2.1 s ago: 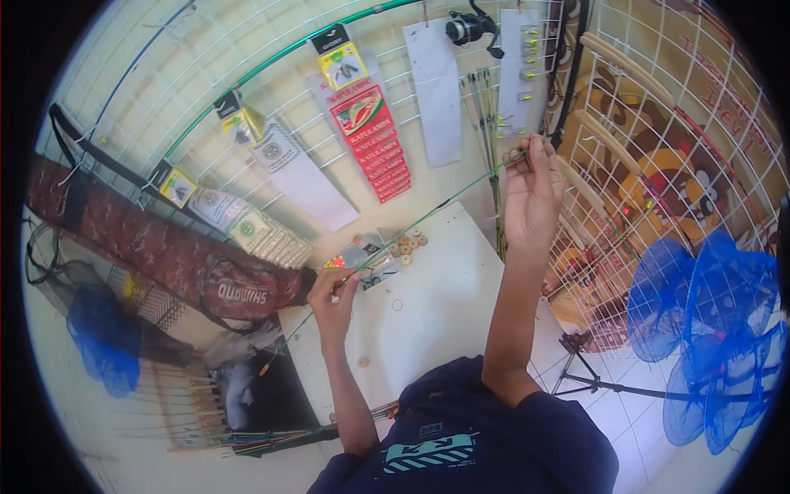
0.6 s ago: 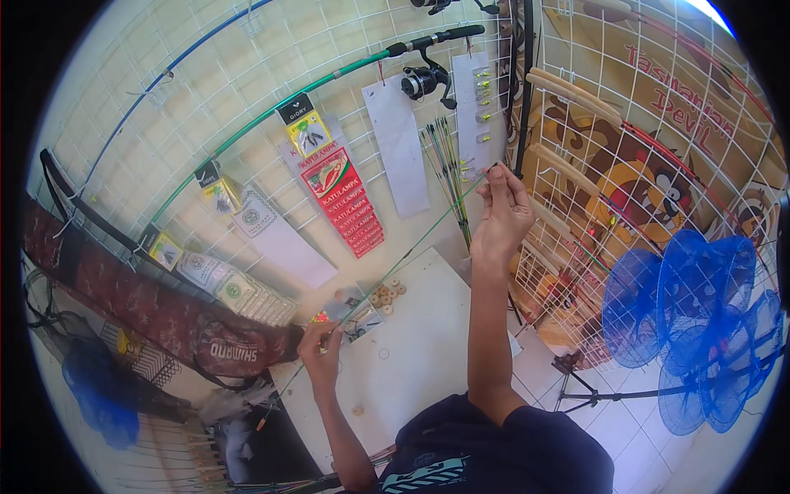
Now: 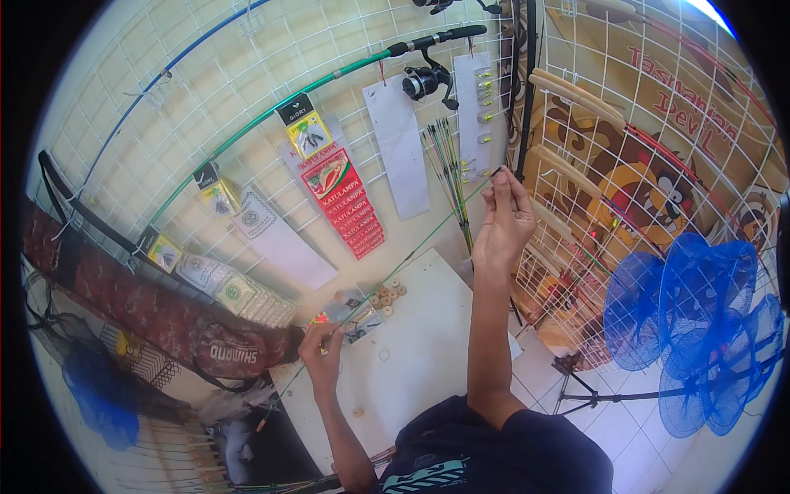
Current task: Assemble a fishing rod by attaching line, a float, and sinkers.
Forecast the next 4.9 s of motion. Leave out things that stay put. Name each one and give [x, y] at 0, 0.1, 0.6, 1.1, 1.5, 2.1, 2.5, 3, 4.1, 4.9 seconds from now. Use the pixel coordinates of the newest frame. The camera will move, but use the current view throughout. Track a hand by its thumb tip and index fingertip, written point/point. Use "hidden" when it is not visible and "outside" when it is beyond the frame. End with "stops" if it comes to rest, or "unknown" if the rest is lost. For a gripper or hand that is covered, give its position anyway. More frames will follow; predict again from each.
thin green fishing rod: [368, 298] [368, 298] [369, 300] [368, 303] [368, 307] [370, 302] [366, 304] [350, 358] [343, 373] [355, 383]
left hand: [340, 332]/[337, 326] [340, 332]/[336, 326] [342, 333]/[338, 329] [346, 333]/[341, 329] [346, 333]/[342, 330] [350, 328]/[346, 325] [358, 323]/[353, 315] [385, 337]/[383, 328] [395, 343]/[398, 335] [370, 374]/[369, 371]
right hand: [500, 179]/[503, 169] [501, 178]/[503, 168] [502, 170]/[502, 162] [507, 171]/[511, 166] [508, 172]/[510, 168] [521, 163]/[515, 163] [497, 197]/[499, 191] [516, 215]/[516, 215] [513, 226]/[514, 227] [466, 270]/[469, 268]

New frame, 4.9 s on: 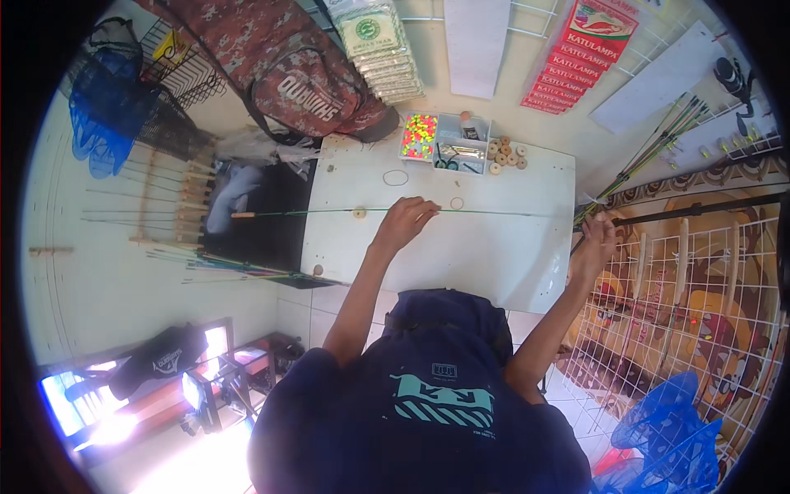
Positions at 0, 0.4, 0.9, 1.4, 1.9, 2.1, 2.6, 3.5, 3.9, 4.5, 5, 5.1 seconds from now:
left hand: [435, 215]/[435, 211] [425, 219]/[425, 216] [431, 217]/[431, 212] [418, 154]/[417, 150] [423, 154]/[422, 148] [424, 154]/[423, 150] [419, 155]/[418, 149] [500, 209]/[503, 204] [531, 255]/[533, 252] [531, 256]/[530, 256] [529, 250]/[527, 245] [528, 250]/[526, 242]
right hand: [598, 215]/[598, 215] [603, 233]/[600, 232] [568, 243]/[567, 243] [561, 242]/[563, 239] [555, 248]/[560, 243] [556, 252]/[561, 246] [550, 256]/[553, 250] [537, 251]/[541, 248] [536, 258]/[542, 252] [534, 261]/[536, 253] [532, 251]/[534, 250] [532, 251]/[534, 249]

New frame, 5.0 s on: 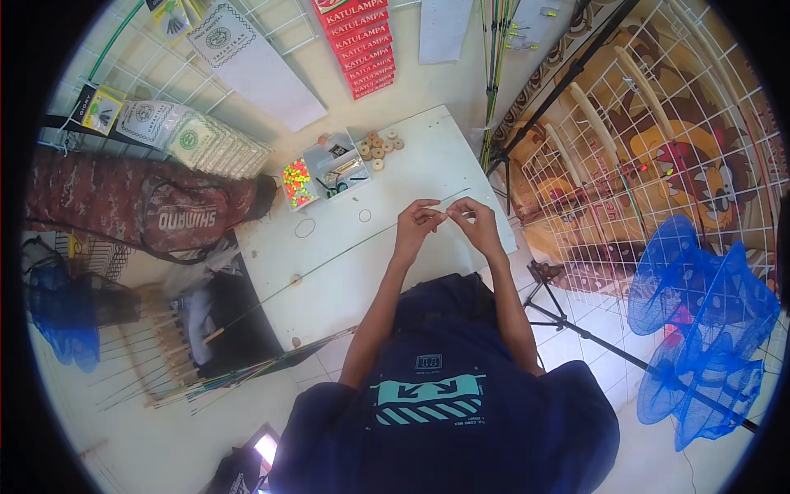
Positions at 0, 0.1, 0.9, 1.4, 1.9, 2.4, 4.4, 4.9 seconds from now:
small pink bead float: [442, 215] [441, 215] [442, 211] [443, 211] [443, 212] [443, 212] [448, 208] [448, 193]
left hand: [444, 214]/[440, 210] [443, 215]/[438, 209] [441, 213]/[437, 209] [442, 214]/[439, 209] [441, 213]/[438, 209] [442, 214]/[439, 209] [439, 202]/[437, 201] [389, 182]/[391, 183]
right hand: [448, 213]/[450, 210] [447, 213]/[449, 209] [451, 212]/[451, 208] [451, 210]/[451, 206] [452, 210]/[454, 206] [452, 211]/[454, 207] [452, 204]/[455, 202] [453, 192]/[453, 189]

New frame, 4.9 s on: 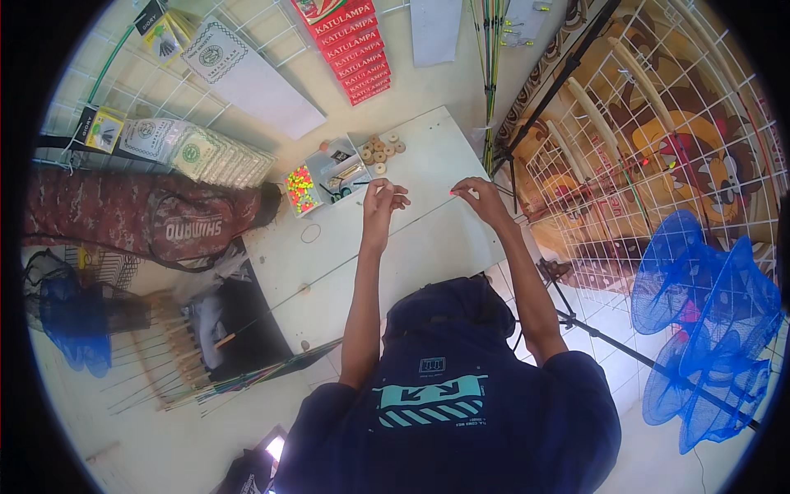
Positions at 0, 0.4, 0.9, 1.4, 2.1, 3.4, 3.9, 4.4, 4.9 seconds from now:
small pink bead float: [452, 194] [455, 187] [461, 184] [457, 188] [457, 191] hidden hidden [436, 200] hidden
left hand: [391, 185]/[394, 187] [365, 177]/[370, 177] [340, 171]/[344, 170] [373, 159]/[376, 158] [442, 164]/[441, 165] [457, 172]/[455, 181] [455, 186]/[455, 180] [445, 177]/[450, 178] [443, 176]/[447, 170]

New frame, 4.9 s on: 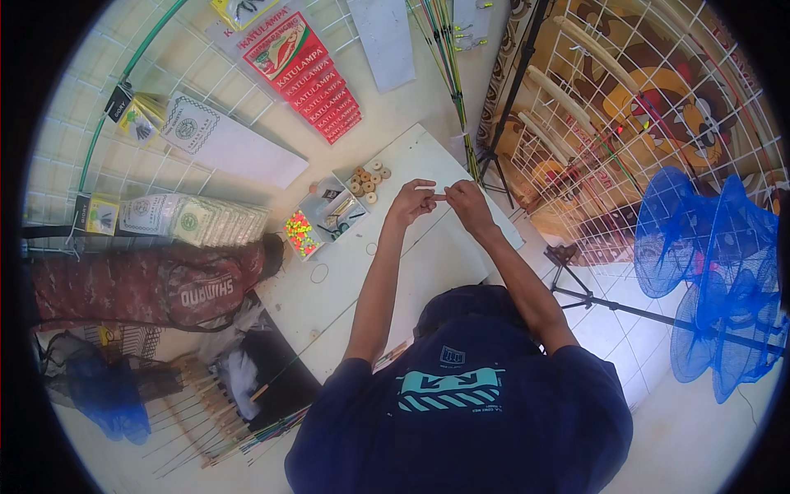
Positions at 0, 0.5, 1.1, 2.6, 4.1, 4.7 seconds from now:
small pink bead float: hidden hidden hidden [454, 194] [468, 203] [467, 203]
left hand: [430, 193]/[433, 186] [439, 192]/[440, 191] [434, 186]/[436, 188] [414, 155]/[407, 150] [403, 164]/[397, 161] [394, 168]/[388, 165]
right hand: [448, 200]/[447, 195] [448, 201]/[446, 196] [448, 199]/[447, 195] [461, 192]/[461, 189] [473, 201]/[471, 200] [474, 202]/[473, 201]

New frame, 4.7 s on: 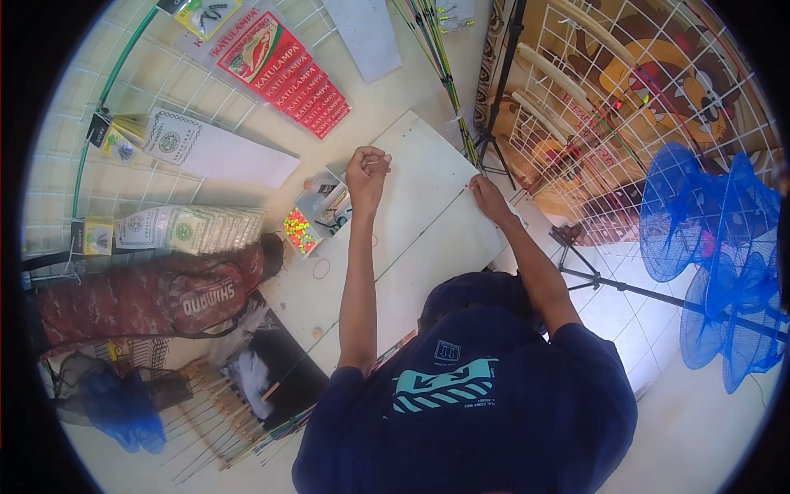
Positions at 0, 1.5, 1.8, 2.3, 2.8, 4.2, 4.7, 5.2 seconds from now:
thin green fishing rod: [368, 284] [368, 284] [368, 284] [368, 284] [368, 284] [354, 268] [350, 274] [353, 275]
small pink bead float: [467, 188] hidden hidden hidden [482, 206] [444, 155] stops
left hand: [387, 158]/[381, 155] [423, 208]/[416, 202] [423, 217]/[415, 211] [401, 266]/[391, 264] [385, 273]/[379, 272] [326, 299]/[324, 301] [367, 230]/[376, 223] [378, 240]/[377, 243]
right hand: [474, 186]/[473, 185] [433, 212]/[428, 205] [434, 217]/[435, 211] [503, 163]/[503, 164] [470, 184]/[470, 180] [407, 220]/[408, 217] [405, 227]/[404, 222] [411, 232]/[408, 229]

